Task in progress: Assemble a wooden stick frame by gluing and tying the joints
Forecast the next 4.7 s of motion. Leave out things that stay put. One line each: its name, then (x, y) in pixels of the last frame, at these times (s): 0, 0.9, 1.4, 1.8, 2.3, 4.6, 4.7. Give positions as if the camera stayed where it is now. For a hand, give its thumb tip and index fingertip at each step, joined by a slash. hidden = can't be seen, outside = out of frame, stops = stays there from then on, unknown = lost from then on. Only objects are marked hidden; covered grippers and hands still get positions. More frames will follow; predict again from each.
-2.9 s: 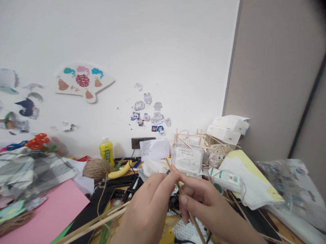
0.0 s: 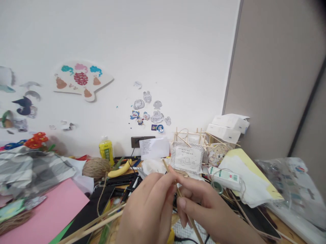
wooden stick frame: (178, 191) (178, 191) (179, 190) (179, 190) (179, 190) (173, 186) (174, 187)
left hand: (167, 187)/(177, 179) (166, 188)/(177, 181) (167, 189)/(178, 177) (168, 192)/(177, 174) (163, 189)/(171, 182) unknown

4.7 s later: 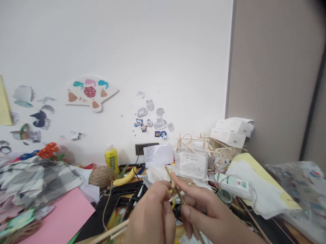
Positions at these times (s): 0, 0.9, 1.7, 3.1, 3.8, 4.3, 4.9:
wooden stick frame: (179, 194) (179, 197) (179, 196) (185, 192) (184, 191) (183, 194) (183, 197)
left hand: (161, 200)/(171, 194) (163, 202)/(173, 195) (167, 194)/(169, 188) (173, 196)/(183, 191) (172, 191)/(179, 183) (176, 193)/(186, 181) (178, 193)/(181, 181)
right hand: (178, 209)/(168, 176) (178, 210)/(166, 178) (179, 209)/(167, 176) (185, 202)/(172, 170) (183, 196)/(173, 174) (184, 191)/(173, 175) (193, 189)/(186, 193)

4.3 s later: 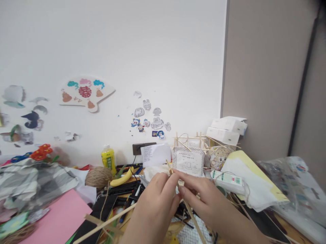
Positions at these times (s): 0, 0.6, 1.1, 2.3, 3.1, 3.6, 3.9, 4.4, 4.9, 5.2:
left hand: (172, 189)/(181, 178) (173, 189)/(177, 178) (174, 189)/(178, 178) (168, 188)/(174, 175) (165, 183)/(162, 169) (165, 184)/(170, 177) (166, 189)/(172, 181) (165, 188)/(173, 181) (165, 188)/(172, 178) (165, 188)/(169, 176)
right hand: (179, 187)/(169, 172) (188, 185)/(182, 189) (184, 190)/(183, 199) (184, 188)/(176, 166) (174, 195)/(166, 175) (180, 188)/(169, 177) (180, 192)/(170, 178) (180, 192)/(169, 180) (178, 192)/(169, 178) (175, 197)/(167, 176)

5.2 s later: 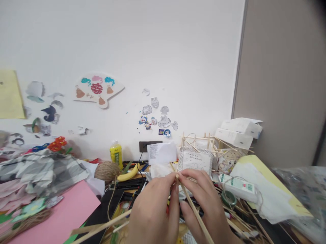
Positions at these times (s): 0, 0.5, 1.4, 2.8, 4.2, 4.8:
wooden stick frame: (185, 190) (184, 192) (190, 193) (194, 198) (200, 201) (200, 201)
left hand: (174, 191)/(179, 178) (174, 190)/(179, 179) (171, 196)/(182, 180) (181, 204)/(187, 185) (179, 206)/(191, 186) (181, 206)/(191, 185)
right hand: (185, 201)/(177, 179) (187, 201)/(177, 178) (188, 193)/(181, 181) (191, 191)/(183, 191) (195, 192)/(188, 196) (194, 191)/(188, 194)

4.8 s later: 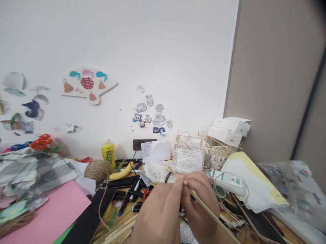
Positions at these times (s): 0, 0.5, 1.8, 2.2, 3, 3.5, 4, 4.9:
wooden stick frame: (192, 192) (191, 192) (187, 190) (185, 191) (185, 191) (182, 191) (184, 190) (188, 190)
left hand: (174, 199)/(184, 179) (170, 199)/(182, 177) (167, 197)/(179, 175) (171, 190)/(180, 177) (172, 194)/(179, 178) (170, 189)/(178, 179) (170, 191)/(179, 178) (171, 196)/(181, 178)
right hand: (187, 184)/(181, 187) (187, 184)/(182, 186) (185, 187)/(178, 183) (187, 195)/(176, 180) (186, 196)/(175, 180) (184, 198)/(174, 180) (185, 195)/(175, 179) (189, 191)/(178, 186)

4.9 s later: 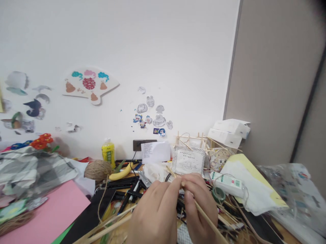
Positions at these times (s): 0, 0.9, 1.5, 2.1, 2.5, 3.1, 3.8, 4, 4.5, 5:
wooden stick frame: (188, 191) (180, 190) stops
left hand: (171, 196)/(181, 179) (170, 188)/(176, 177) (170, 190)/(177, 182) (169, 190)/(175, 182) (170, 189)/(176, 182) (170, 190)/(176, 180) (171, 189)/(175, 177) (170, 191)/(175, 178) (169, 188)/(175, 181) (170, 191)/(175, 178)
right hand: (189, 191)/(179, 186) (184, 209)/(176, 172) (186, 207)/(178, 177) (186, 208)/(177, 177) (185, 207)/(176, 177) stops

